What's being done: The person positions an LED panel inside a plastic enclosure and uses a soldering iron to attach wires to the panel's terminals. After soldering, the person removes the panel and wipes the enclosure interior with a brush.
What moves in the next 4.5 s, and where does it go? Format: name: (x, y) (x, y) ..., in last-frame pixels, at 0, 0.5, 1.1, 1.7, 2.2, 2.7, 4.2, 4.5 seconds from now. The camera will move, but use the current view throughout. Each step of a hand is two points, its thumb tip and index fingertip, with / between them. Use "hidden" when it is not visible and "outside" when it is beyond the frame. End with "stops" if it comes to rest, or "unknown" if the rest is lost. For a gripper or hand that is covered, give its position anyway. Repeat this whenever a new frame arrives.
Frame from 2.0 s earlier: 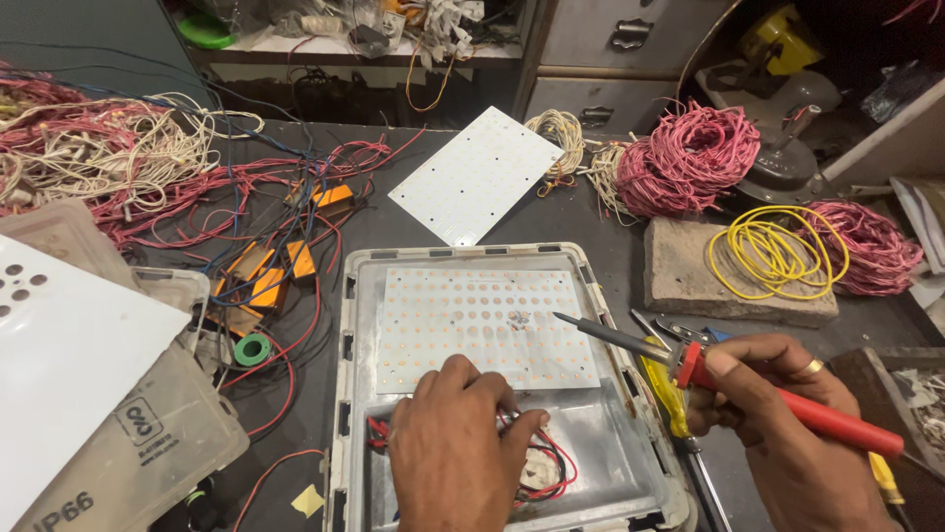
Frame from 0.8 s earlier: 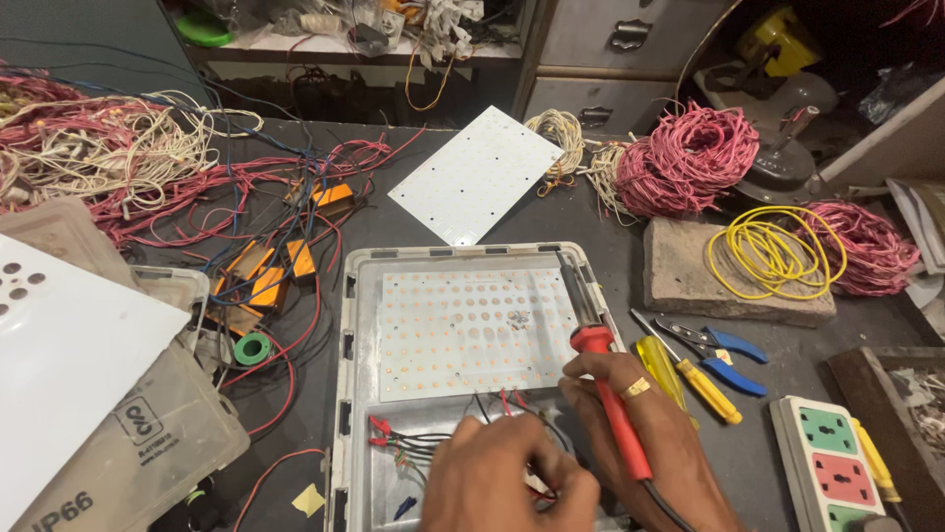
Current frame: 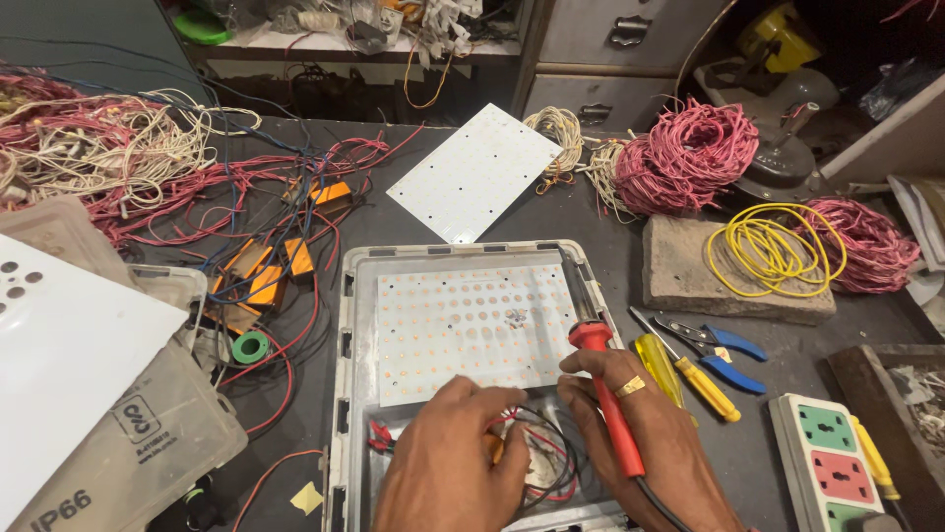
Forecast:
red-handled soldering iron: (600, 369) (694, 345) (695, 397) (670, 396) (669, 397) (666, 398) (682, 389) (731, 373)
left hand: (517, 430)/(519, 396) (509, 419)/(501, 409) (513, 425)/(503, 410) (512, 425)/(506, 413) (509, 426)/(504, 415) (507, 426)/(500, 414) (517, 428)/(505, 419) (510, 435)/(490, 417)
right hand: (574, 402)/(579, 362) (693, 341)/(658, 326) (731, 392)/(705, 388) (692, 391)/(671, 384) (685, 391)/(671, 383) (677, 386)/(671, 389) (704, 373)/(693, 378) (762, 364)/(748, 372)

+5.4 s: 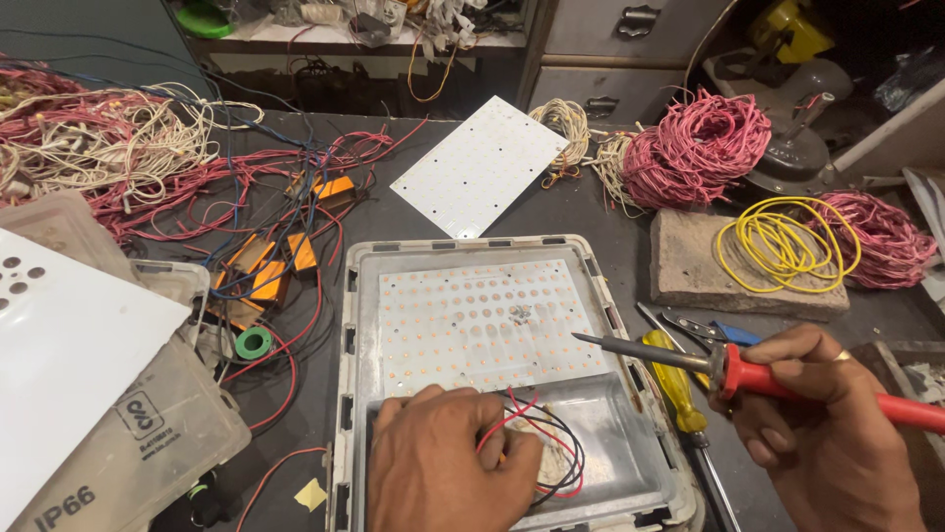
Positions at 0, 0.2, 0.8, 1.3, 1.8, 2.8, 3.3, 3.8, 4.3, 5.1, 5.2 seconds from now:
red-handled soldering iron: (753, 377) (755, 377) (732, 384) (721, 382) (715, 382) (686, 391) (659, 401) (655, 403) (653, 406) (719, 382) (712, 382)
orange LED drivers with red and black wires: (520, 446) (527, 458) (524, 461) (527, 462) (521, 465) (513, 463) stops
left hand: (515, 436)/(482, 467) (510, 402)/(495, 428) (525, 427)/(497, 424) (519, 421)/(482, 437) (524, 442)/(509, 414) (515, 416)/(467, 393) (514, 422)/(458, 372) (511, 421)/(455, 372) (515, 420)/(456, 373) (521, 424)/(460, 378) (519, 428)/(462, 377)
right hand: (792, 370)/(772, 365) (792, 370)/(772, 369) (763, 378)/(743, 374) (749, 378)/(723, 370) (743, 376)/(723, 373) (712, 388)/(694, 382) (675, 389)/(665, 388) (669, 391)/(663, 389) (661, 394)/(659, 399) (740, 373)/(726, 374) (745, 374)/(731, 378)

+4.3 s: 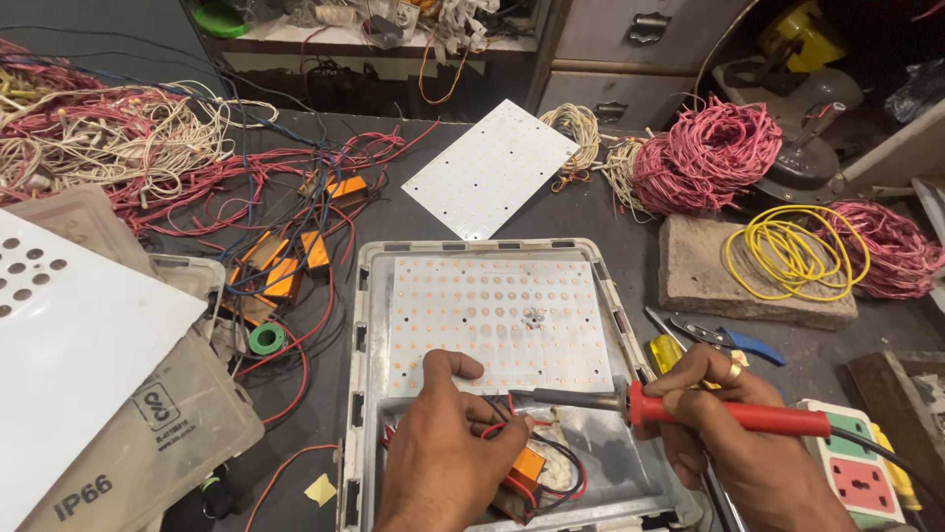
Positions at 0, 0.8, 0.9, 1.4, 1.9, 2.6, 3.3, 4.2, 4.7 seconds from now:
red-handled soldering iron: (664, 408) (731, 386) (724, 385) (681, 392) (720, 379) (691, 387) (664, 400) (662, 405) (660, 408)
orange LED drivers with red and black wires: (526, 467) (526, 467) (522, 468) (523, 465) (545, 460) (538, 459) (526, 462) stops
left hand: (527, 420)/(468, 372) (534, 423)/(472, 377) (531, 427)/(474, 376) (518, 423)/(494, 424) (534, 438)/(534, 416) (546, 449)/(541, 413) (535, 463)/(545, 434) stops
right hand: (672, 396)/(670, 401) (752, 377)/(738, 377) (758, 378)/(743, 381) (698, 390)/(685, 383) (751, 373)/(723, 364) (716, 381)/(695, 377) (683, 388)/(665, 389) (676, 391)/(664, 397) (669, 396)/(665, 401)

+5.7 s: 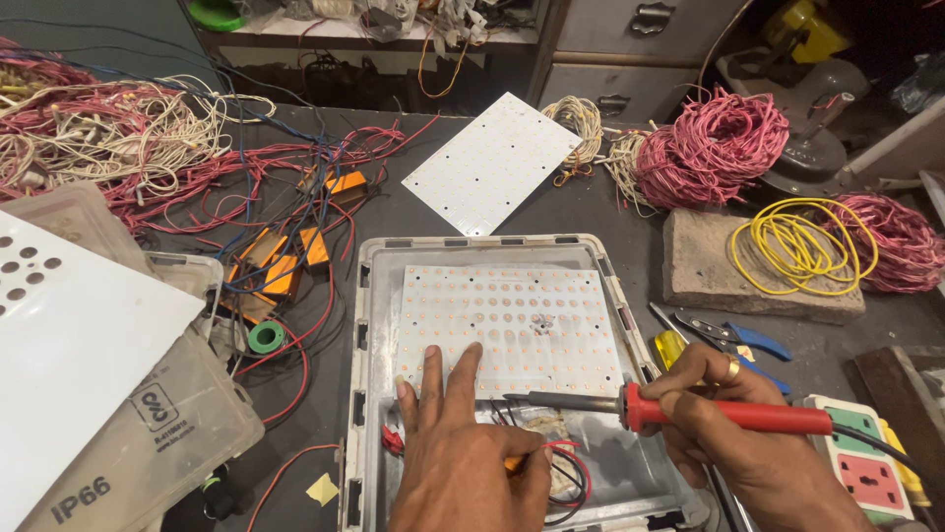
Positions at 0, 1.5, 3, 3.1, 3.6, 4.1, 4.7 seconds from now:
red-handled soldering iron: (663, 409) (676, 403) (668, 406) (672, 406) (670, 408) (709, 390) (737, 378)
right hand: (671, 401)/(672, 406) (688, 392)/(685, 395) (675, 393)/(675, 400) (679, 393)/(678, 398) (678, 394)/(680, 403) (735, 381)/(726, 390) (766, 372)/(752, 374)

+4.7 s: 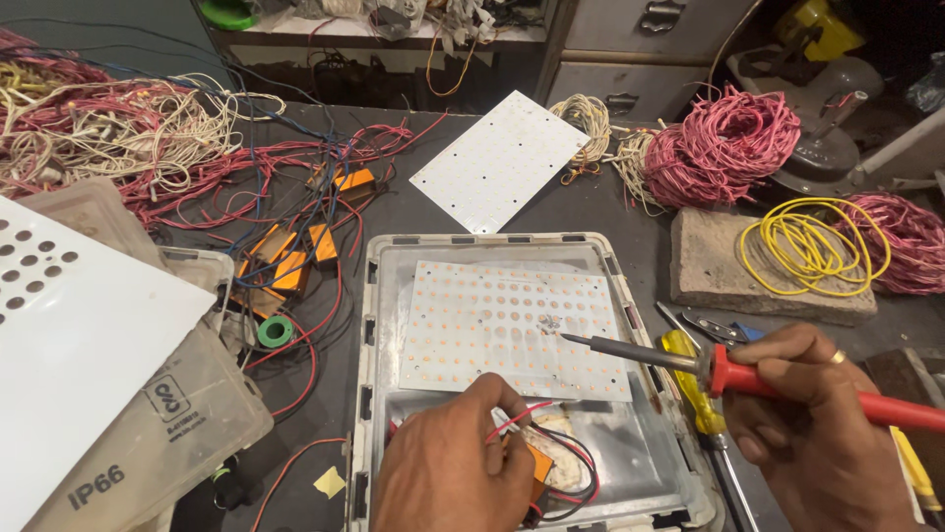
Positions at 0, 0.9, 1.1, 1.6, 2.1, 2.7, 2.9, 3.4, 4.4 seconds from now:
red-handled soldering iron: (747, 377) (747, 378) (747, 378) (749, 378) (758, 372) (754, 375) (750, 377) (727, 382) (677, 392)
left hand: (519, 443)/(507, 425) (530, 406)/(513, 407) (536, 416)/(508, 412) (534, 407)/(499, 399) (593, 461)/(575, 465) (588, 466)/(565, 473) (566, 448)/(540, 438) (516, 419)/(497, 419) (495, 409)/(481, 397)
right hand: (777, 371)/(762, 373) (778, 373)/(762, 375) (776, 372)/(761, 372) (778, 373)/(765, 375) (798, 369)/(783, 371) (789, 371)/(775, 371) (781, 373)/(768, 373) (754, 374)/(736, 375) (688, 376)/(685, 383)

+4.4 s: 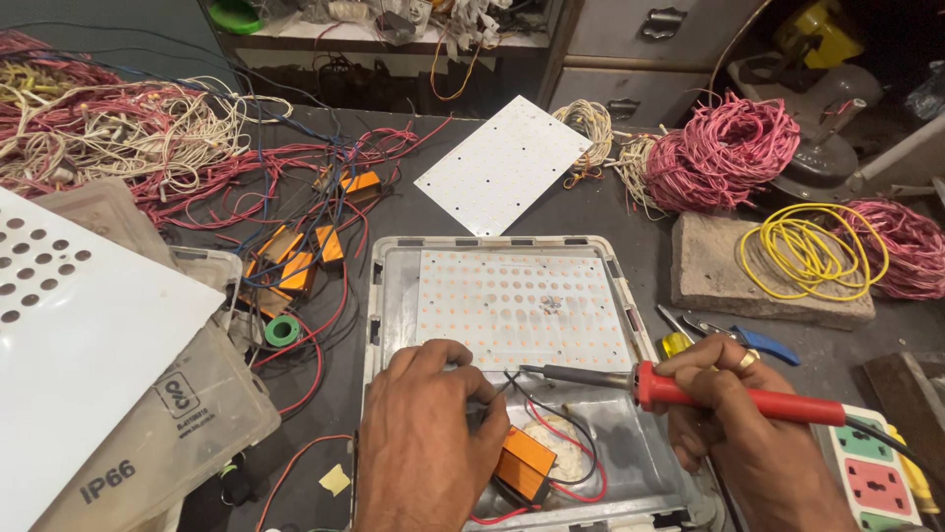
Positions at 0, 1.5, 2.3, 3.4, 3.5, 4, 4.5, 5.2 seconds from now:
red-handled soldering iron: (676, 390) (670, 395) (669, 394) (750, 367) (756, 364) (748, 368) (711, 379) (652, 397)
left hand: (496, 404)/(483, 392) (496, 406)/(485, 397) (499, 407)/(488, 394) (513, 427)/(500, 407) (522, 428)/(518, 409) (533, 418)/(544, 388) (528, 394)/(509, 381) (499, 413)/(478, 393)
right hand: (688, 375)/(685, 382) (678, 381)/(678, 381) (676, 392)/(680, 387) (781, 361)/(771, 363) (785, 361)/(777, 363) (779, 361)/(765, 364) (729, 367)/(714, 374) (663, 382)/(652, 389)

